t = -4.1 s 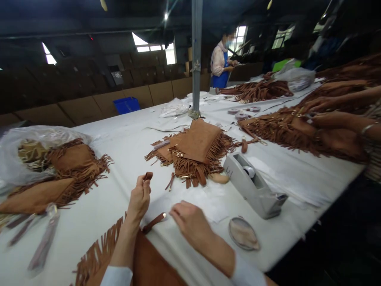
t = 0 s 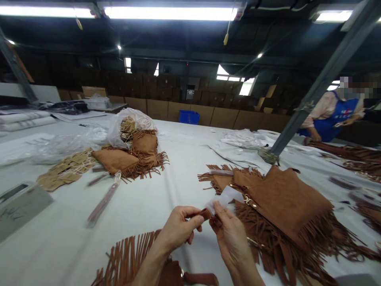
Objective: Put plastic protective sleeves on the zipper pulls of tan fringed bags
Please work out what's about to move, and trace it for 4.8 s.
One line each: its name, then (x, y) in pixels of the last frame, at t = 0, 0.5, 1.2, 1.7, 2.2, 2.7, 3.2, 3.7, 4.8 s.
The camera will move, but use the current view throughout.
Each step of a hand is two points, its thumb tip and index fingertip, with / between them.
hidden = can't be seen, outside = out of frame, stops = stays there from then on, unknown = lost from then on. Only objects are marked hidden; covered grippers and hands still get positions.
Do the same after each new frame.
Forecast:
tan fringed bag: (149, 269) (149, 267) (149, 265) (150, 270) (151, 280) outside outside outside outside
long translucent plastic sleeve: (226, 198) (229, 193) (225, 193) (237, 192) (224, 189) (200, 212) (191, 211) (195, 218) hidden
left hand: (206, 215)/(208, 219) (206, 214)/(207, 207) (202, 209)/(198, 214) (199, 222)/(199, 230) (189, 245)/(189, 247) (183, 249)/(183, 252) (177, 257)/(174, 251) (179, 255)/(183, 258) outside
right hand: (215, 203)/(213, 204) (210, 203)/(206, 202) (201, 209)/(200, 205) (209, 206)/(210, 202) (201, 210)/(200, 206) (181, 240)/(181, 242) (175, 253)/(174, 259) (178, 254)/(176, 259) unknown

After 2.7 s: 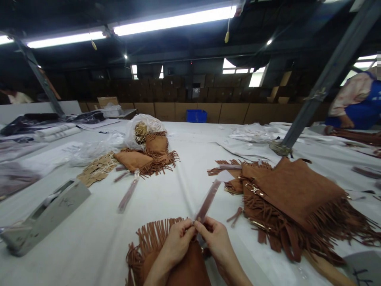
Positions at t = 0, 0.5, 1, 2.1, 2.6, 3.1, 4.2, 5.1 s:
tan fringed bag: (173, 261) (176, 260) (178, 262) outside outside outside outside hidden
long translucent plastic sleeve: (209, 199) (201, 200) (205, 204) outside outside outside outside hidden
left hand: (197, 228)/(197, 232) (192, 236)/(189, 231) (193, 233)/(197, 236) outside outside outside outside unknown
right hand: (194, 220)/(194, 222) (190, 232)/(190, 238) (193, 231)/(191, 236) outside outside outside outside outside

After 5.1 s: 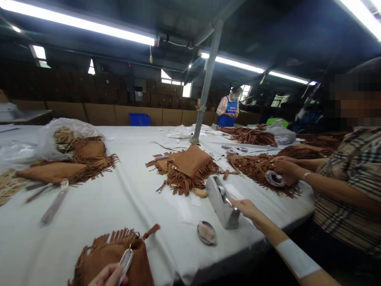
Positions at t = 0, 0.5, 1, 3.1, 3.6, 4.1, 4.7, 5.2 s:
tan fringed bag: hidden hidden (119, 280) outside (117, 284) (120, 279) (122, 280) (122, 284)
long translucent plastic sleeve: hidden hidden (125, 261) outside outside outside outside outside
piece of clear tape: (230, 203) (240, 212) (226, 236) (122, 247) hidden hidden hidden hidden
right hand: (231, 200)/(233, 208) (241, 209)/(241, 215) (225, 234)/(225, 240) (125, 246)/(128, 244) (126, 244)/(124, 252) (129, 235)/(122, 240) (127, 234)/(126, 232) (129, 226)/(128, 227)

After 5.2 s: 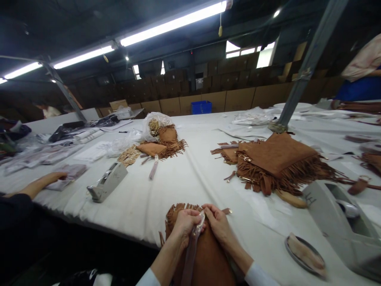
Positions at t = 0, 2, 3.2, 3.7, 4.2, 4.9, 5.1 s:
tan fringed bag: (199, 250) (171, 231) (184, 209) (186, 200) (184, 192) (181, 192) (181, 192)
long translucent plastic sleeve: (192, 250) (192, 168) stops
short translucent plastic sleeve: hidden hidden (270, 215) (239, 189) (218, 184) (217, 187) (216, 188)
left hand: (204, 216)/(199, 214) (238, 257)/(244, 267) (232, 208)/(230, 213) (219, 180)/(216, 185) (214, 178)/(216, 183) stops
right hand: (203, 207)/(201, 207) (251, 262)/(239, 258) (277, 216)/(275, 218) (236, 183)/(235, 187) (217, 182)/(216, 183) unknown

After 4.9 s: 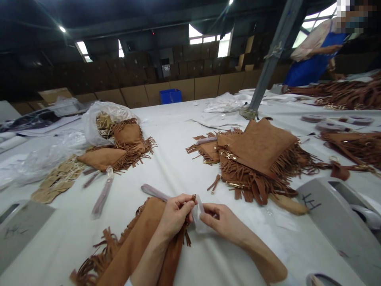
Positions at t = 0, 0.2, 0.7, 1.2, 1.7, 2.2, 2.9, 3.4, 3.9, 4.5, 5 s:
tan fringed bag: (140, 246) (140, 245) (144, 243) (144, 243) (143, 244) (139, 246) (150, 252) (144, 253) (149, 256) outside outside
short translucent plastic sleeve: (199, 214) (198, 214) (211, 200) (209, 204) (201, 203) (203, 212) (200, 212) (203, 216) (203, 217) (208, 247) outside
left hand: (196, 200)/(198, 204) (196, 200)/(197, 207) (200, 210)/(199, 223) (200, 213)/(201, 224) (199, 219)/(197, 197) (196, 232)/(195, 224) (181, 204)/(184, 202) (195, 223)/(193, 228) (177, 213)/(174, 204) (174, 274)/(189, 283) outside

